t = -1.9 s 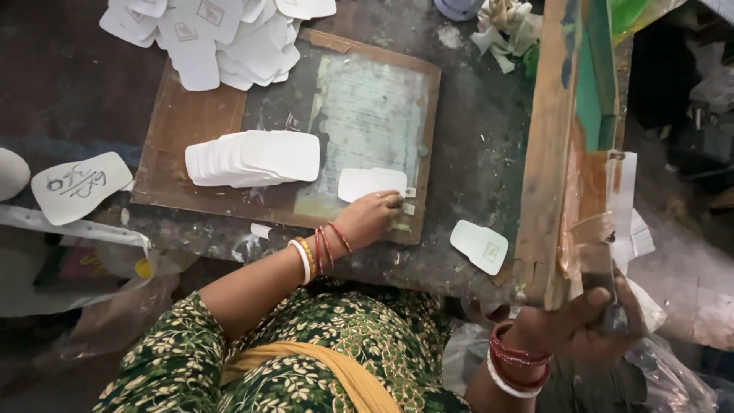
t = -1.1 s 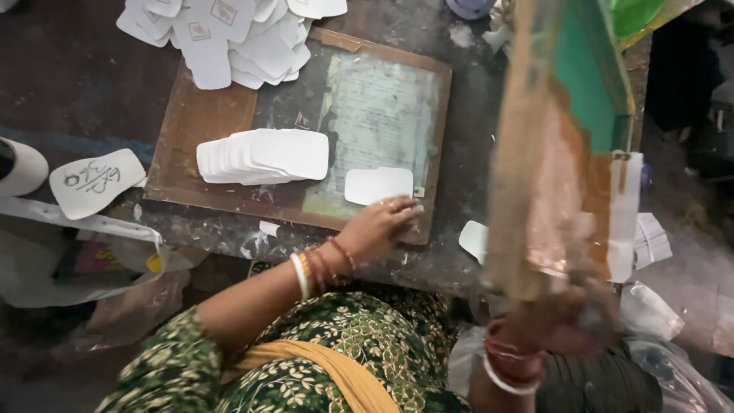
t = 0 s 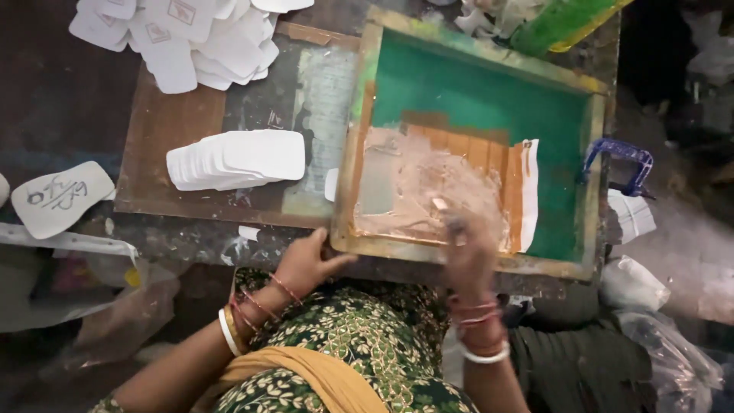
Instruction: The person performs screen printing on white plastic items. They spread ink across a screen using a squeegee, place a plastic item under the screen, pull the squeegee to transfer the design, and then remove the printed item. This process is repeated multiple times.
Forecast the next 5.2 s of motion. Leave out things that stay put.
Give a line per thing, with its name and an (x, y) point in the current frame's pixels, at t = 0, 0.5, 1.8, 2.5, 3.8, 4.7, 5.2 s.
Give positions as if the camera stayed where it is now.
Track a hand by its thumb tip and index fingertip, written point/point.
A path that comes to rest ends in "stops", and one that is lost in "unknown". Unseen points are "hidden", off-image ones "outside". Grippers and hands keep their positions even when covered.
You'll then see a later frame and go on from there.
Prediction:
wooden printing screen with green mesh: (473, 149) (473, 145) (532, 107) (556, 124) (476, 160) (558, 101) (566, 113)
ink-covered squeegee: (450, 216) (381, 209) (549, 254) (582, 244) (384, 156) (591, 227) (596, 256)
white plastic card: (266, 155) (266, 155) (266, 155) (363, 159) (336, 185) (364, 191) (219, 28)
white plastic card: hidden hidden hidden (259, 152) (259, 152) (259, 152) (314, 184)
left hand: (352, 249)/(327, 245) (350, 252)/(321, 242) (318, 113)/(307, 103) (379, 203)/(390, 183) (351, 254)/(327, 241) (347, 173)/(343, 165) (332, 229)/(341, 218)
right hand: (449, 221)/(453, 222) (382, 208)/(390, 201) (543, 267)/(556, 262) (587, 282)/(605, 277) (388, 174)/(383, 162) (595, 270)/(606, 266) (544, 267)/(598, 291)

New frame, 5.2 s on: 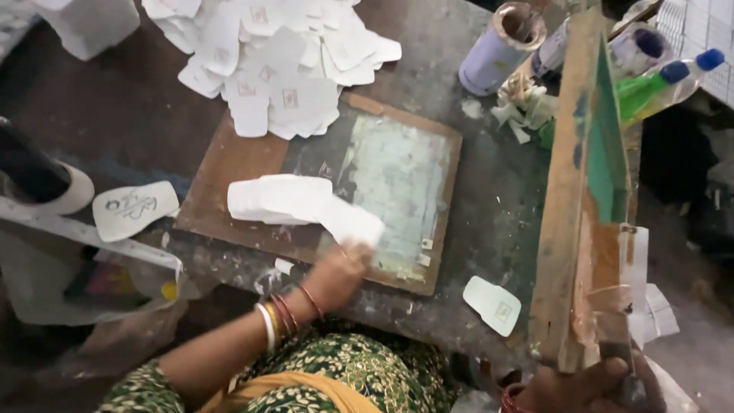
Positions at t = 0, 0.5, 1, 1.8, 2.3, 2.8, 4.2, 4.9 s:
wooden printing screen with green mesh: (587, 189) (595, 200) (558, 182) (498, 213) (605, 182) hidden (494, 214) (490, 214)
ink-covered squeegee: (612, 321) (624, 312) (552, 293) (407, 263) (648, 312) hidden (480, 255) (405, 252)
white plastic card: (350, 221) (395, 225) (386, 219) (386, 219) (405, 231) hidden hidden hidden
white plastic card: (296, 196) (296, 196) (296, 196) (296, 196) (296, 196) (298, 171) (365, 222) (365, 222)
left hand: (357, 266)/(366, 258) (401, 265)/(413, 252) (405, 296)/(415, 294) (369, 291)/(354, 277) (385, 215)/(382, 209) (323, 203)/(327, 186) (373, 294)/(346, 279) (370, 296)/(345, 279)
right hand: (562, 327)/(614, 355) (633, 358)/(645, 354) (571, 325)/(582, 319) (408, 292)/(404, 272) (569, 275)/(578, 271) unknown

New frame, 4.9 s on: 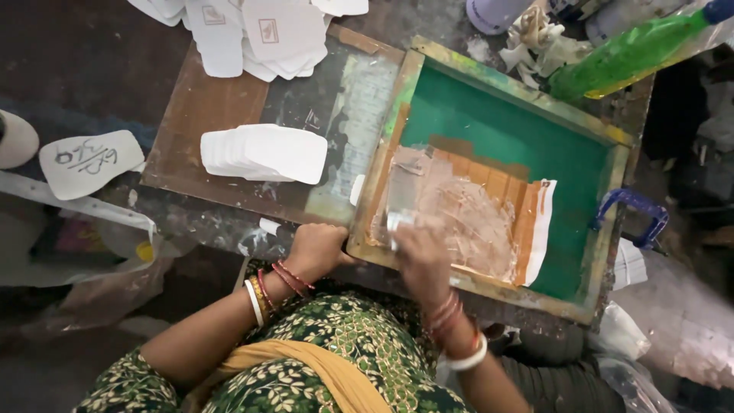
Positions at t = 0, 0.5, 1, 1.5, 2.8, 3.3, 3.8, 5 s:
wooden printing screen with green mesh: (491, 181) (562, 148) (613, 154) (602, 179) (496, 176) (554, 146) (605, 159) (610, 177)
ink-covered squeegee: (400, 223) (557, 281) (639, 293) (627, 294) (403, 203) (549, 268) (645, 287) (646, 288)
white plastic card: (357, 190) (387, 201) hidden hidden hidden hidden hidden hidden
white plastic card: (290, 153) (290, 153) (290, 153) (373, 181) (360, 186) (388, 199) (324, 4) hidden
white plastic card: hidden hidden hidden (282, 152) (282, 152) (282, 152) (282, 152) (383, 168)
left hand: (363, 266)/(337, 249) (381, 210)/(388, 189) (302, 104)/(281, 79) (387, 219)/(401, 201) (360, 259)/(338, 243) (384, 218)/(387, 201) (312, 84)/(299, 73) (391, 210)/(405, 197)
right hand: (403, 243)/(395, 229) (540, 291)/(568, 297) (642, 344)/(649, 329) (640, 340)/(646, 337) (405, 228)/(397, 214) (539, 282)/(543, 280) (648, 331)/(655, 323) (654, 334)/(662, 326)

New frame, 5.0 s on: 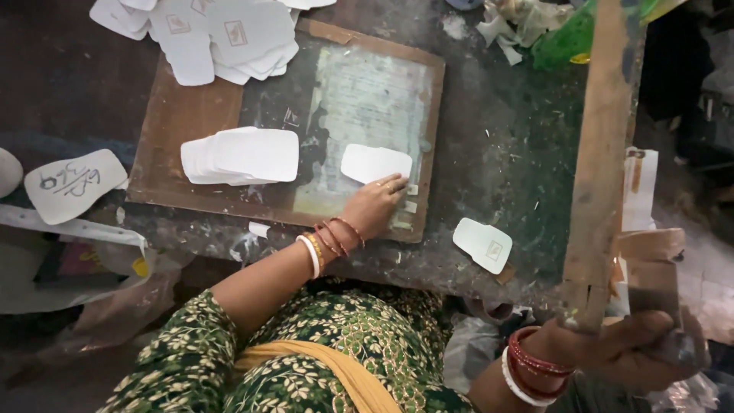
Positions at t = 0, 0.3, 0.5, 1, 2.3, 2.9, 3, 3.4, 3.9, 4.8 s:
wooden printing screen with green mesh: (606, 155) (592, 162) (590, 154) (492, 166) (587, 129) (600, 143) (600, 140) (593, 126) (495, 174) (496, 180)
ink-covered squeegee: (651, 270) (638, 270) (627, 266) (402, 183) (627, 261) (630, 264) (627, 268) (595, 253) (408, 151) (398, 156)
white plastic card: (376, 164) (371, 188) (372, 192) (352, 183) hidden hidden hidden hidden hidden hidden
white plastic card: (262, 154) (262, 154) (262, 154) (262, 154) (262, 154) (365, 170) (363, 186) (349, 216) stops
left hand: (388, 206)/(401, 192) (389, 225)/(399, 216) (391, 231)/(399, 225) (364, 259)/(337, 246) (248, 90)/(228, 73) (387, 204)/(399, 189) (388, 220)/(398, 207) (392, 232)/(400, 225) (353, 252)/(335, 238) (358, 252)/(332, 238)
right hand: (662, 319)/(672, 309) (656, 319)/(669, 313) (640, 308)/(653, 305) (407, 196)/(414, 194) (630, 307)/(643, 299) (642, 318)/(660, 307) (642, 321)/(657, 313) (573, 295)/(590, 281) (426, 171)/(425, 159) (397, 178)/(388, 166)

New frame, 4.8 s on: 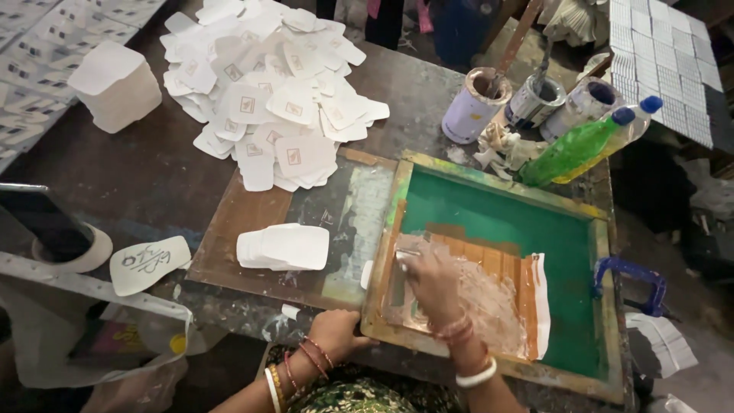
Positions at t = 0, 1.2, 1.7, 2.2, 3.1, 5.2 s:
wooden printing screen with green mesh: (495, 273) hidden hidden (585, 228) (492, 256) hidden
ink-covered squeegee: (408, 252) hidden hidden hidden (414, 279) hidden
white plastic card: (367, 274) (326, 136) hidden hidden hidden hidden
white plastic card: (298, 247) (298, 247) (311, 251) (390, 270) (370, 271) hidden
white plastic card: hidden hidden hidden (294, 250) (294, 250) (381, 259)
left hand: (376, 344)/(351, 331) (331, 188)/(319, 179) (338, 280)/(336, 276) (406, 309)/(417, 295) (381, 344)/(354, 331) (395, 290)/(409, 277)

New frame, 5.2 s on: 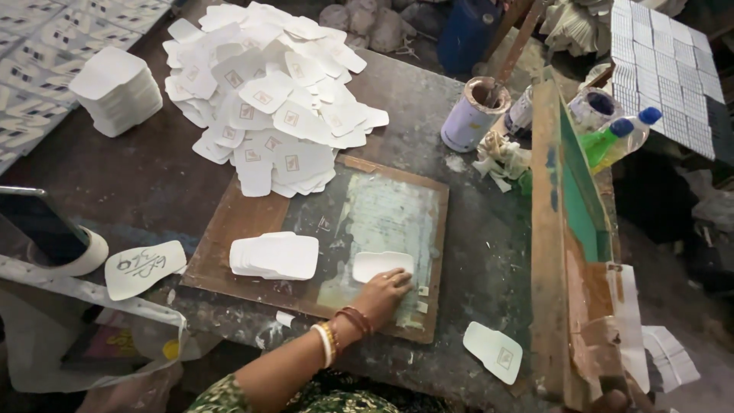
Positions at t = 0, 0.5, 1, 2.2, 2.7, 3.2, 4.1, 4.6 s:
wooden printing screen with green mesh: hidden hidden (503, 265) hidden hidden hidden (564, 244) (487, 266)
ink-covered squeegee: hidden hidden (424, 323) hidden hidden hidden (602, 343) (475, 316)
white plastic card: (382, 267) (390, 283) (372, 282) (400, 286) (275, 111) (247, 120) hidden hidden
white plastic card: (288, 256) (288, 256) (288, 256) (288, 256) (288, 256) (327, 262) (388, 286) (365, 280)
left hand: (396, 299)/(410, 287) (409, 315)/(418, 307) (383, 330)/(383, 328) (398, 282)/(398, 266) (328, 224)/(318, 206) (352, 287)/(350, 283) (404, 327)/(417, 323) (375, 355)/(349, 342)

